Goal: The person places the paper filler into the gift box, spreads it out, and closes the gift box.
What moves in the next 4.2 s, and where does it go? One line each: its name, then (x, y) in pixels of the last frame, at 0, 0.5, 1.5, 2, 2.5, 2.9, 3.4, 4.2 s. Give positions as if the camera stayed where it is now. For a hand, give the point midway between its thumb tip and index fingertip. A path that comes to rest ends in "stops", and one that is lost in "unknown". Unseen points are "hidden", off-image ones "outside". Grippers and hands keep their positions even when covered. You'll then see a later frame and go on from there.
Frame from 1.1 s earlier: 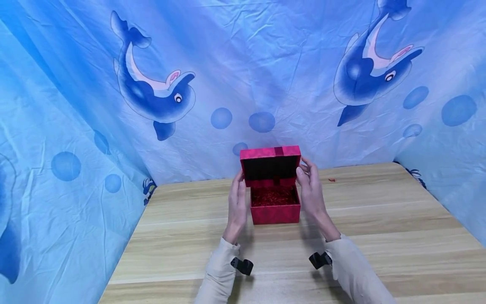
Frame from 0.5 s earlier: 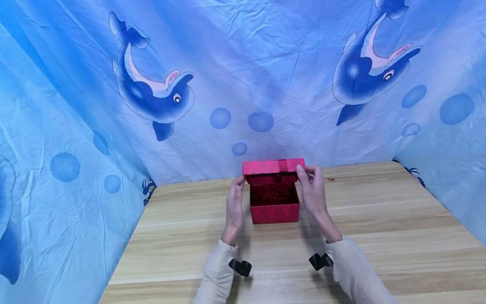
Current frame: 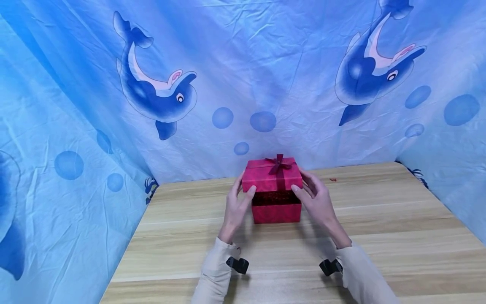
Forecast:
red gift box lid with bow: (273, 173) (274, 176) (275, 181) (276, 184) (276, 186) stops
left hand: (245, 178) (248, 185) (250, 192) (251, 194) (251, 198) stops
right hand: (292, 177) (293, 185) (292, 193) (293, 195) (292, 197) stops

